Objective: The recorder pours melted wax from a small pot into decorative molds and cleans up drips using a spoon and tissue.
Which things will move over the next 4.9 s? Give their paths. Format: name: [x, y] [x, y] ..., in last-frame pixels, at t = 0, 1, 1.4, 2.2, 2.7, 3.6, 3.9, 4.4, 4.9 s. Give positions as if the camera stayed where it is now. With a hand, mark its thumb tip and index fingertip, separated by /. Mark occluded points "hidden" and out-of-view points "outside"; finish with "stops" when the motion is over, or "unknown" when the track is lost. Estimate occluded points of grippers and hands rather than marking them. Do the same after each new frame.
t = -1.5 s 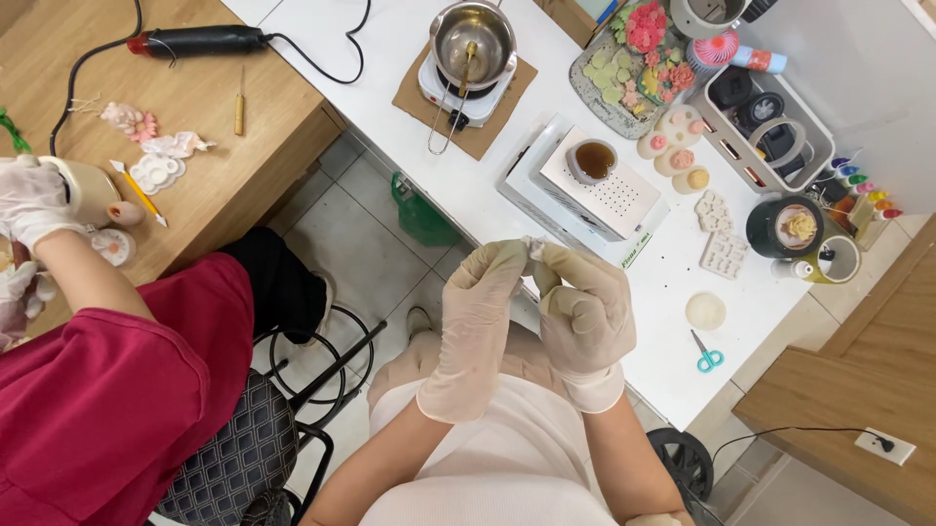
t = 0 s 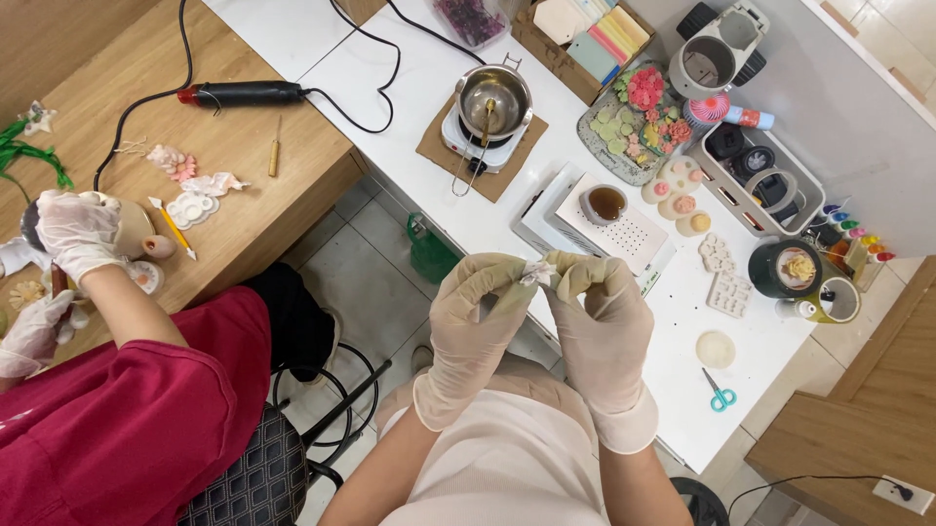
small crumpled white tissue: [538, 273] [486, 264] [500, 286] [404, 275] [438, 278] hidden hidden hidden hidden
left hand: [532, 290]/[526, 271] [473, 274]/[474, 266] [487, 295]/[482, 282] [399, 279]/[398, 279] [433, 276]/[436, 278] [424, 289]/[422, 286] [421, 272]/[411, 277] [430, 299]/[418, 289] [443, 305]/[435, 303]
right hand: [549, 285]/[569, 290] [518, 324]/[531, 339] [536, 306]/[550, 305] [469, 256]/[473, 244] [458, 237]/[458, 221] [459, 244]/[462, 227] stops

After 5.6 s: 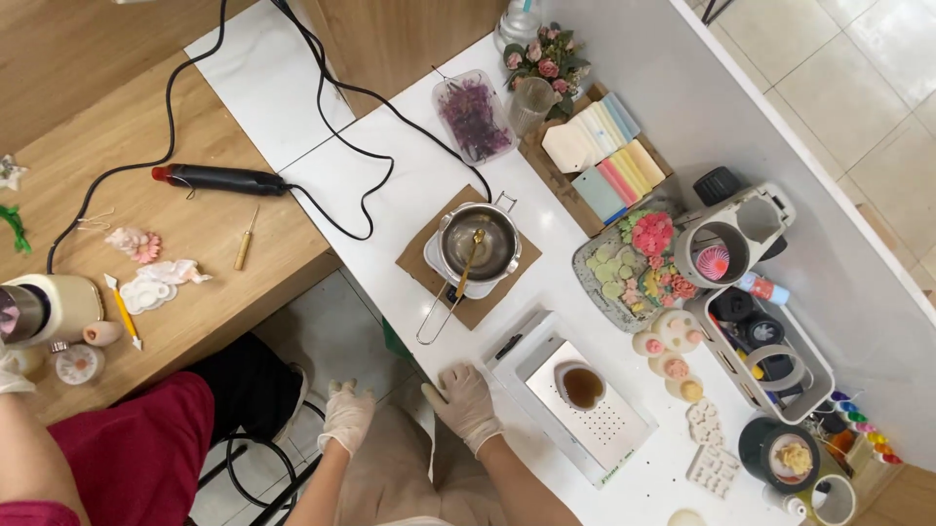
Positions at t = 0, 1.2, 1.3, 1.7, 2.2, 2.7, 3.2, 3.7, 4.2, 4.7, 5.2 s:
small steel melting pot with wire handle: [478, 243] [478, 243] [478, 243] [478, 243] [478, 243] [478, 243] [478, 243] [478, 243] [478, 243] [478, 243] [458, 270]
left hand: [369, 390]/[353, 380] [384, 357]/[396, 344] [378, 356]/[389, 341] [384, 315]/[351, 276] outside/[600, 347] [504, 421]/[472, 372] [386, 366]/[356, 357] [373, 362]/[353, 343] [380, 355]/[360, 362] [421, 326]/[451, 348] [433, 317]/[458, 340]
right hand: [427, 388]/[444, 385] [478, 342]/[473, 339] [480, 347]/[476, 344] [477, 364]/[476, 355] [568, 420]/[523, 329] [493, 403]/[496, 387] [495, 359]/[490, 350] [544, 348]/[536, 339] [527, 358]/[522, 346] [489, 346]/[485, 338] [475, 351]/[473, 338]

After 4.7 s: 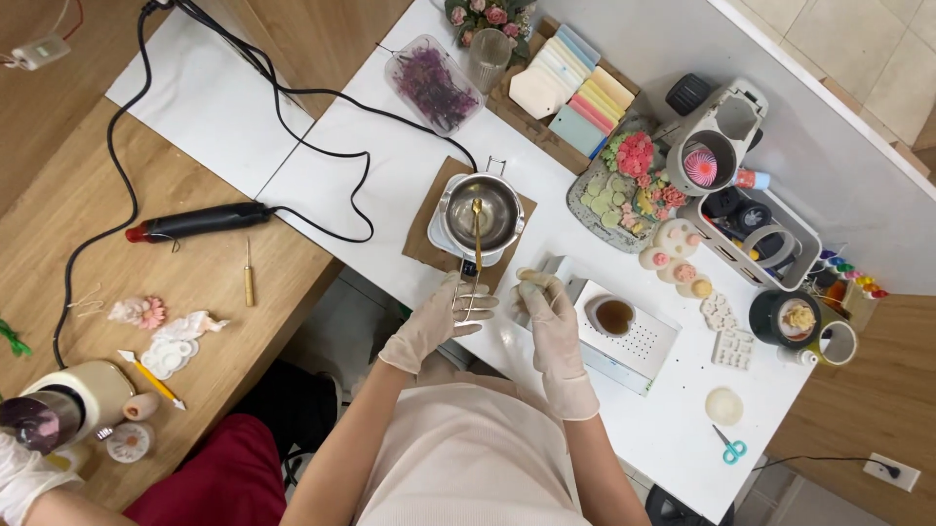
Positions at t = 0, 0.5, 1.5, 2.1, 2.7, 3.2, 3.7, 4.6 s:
long gold spoon: [477, 234] [477, 234] [477, 234] [480, 221] [479, 218] [481, 218] [486, 216] [501, 205]
left hand: [456, 273]/[487, 290] [465, 261]/[493, 281] [467, 268]/[480, 279] [459, 271]/[470, 275] [455, 265]/[464, 270] stops
right hand: [527, 287]/[522, 278] [513, 292]/[509, 279] [494, 276]/[500, 253] [471, 283]/[473, 242] [472, 290]/[480, 249] [463, 269]/[463, 239] [478, 251]/[475, 236] [508, 210]/[502, 205]

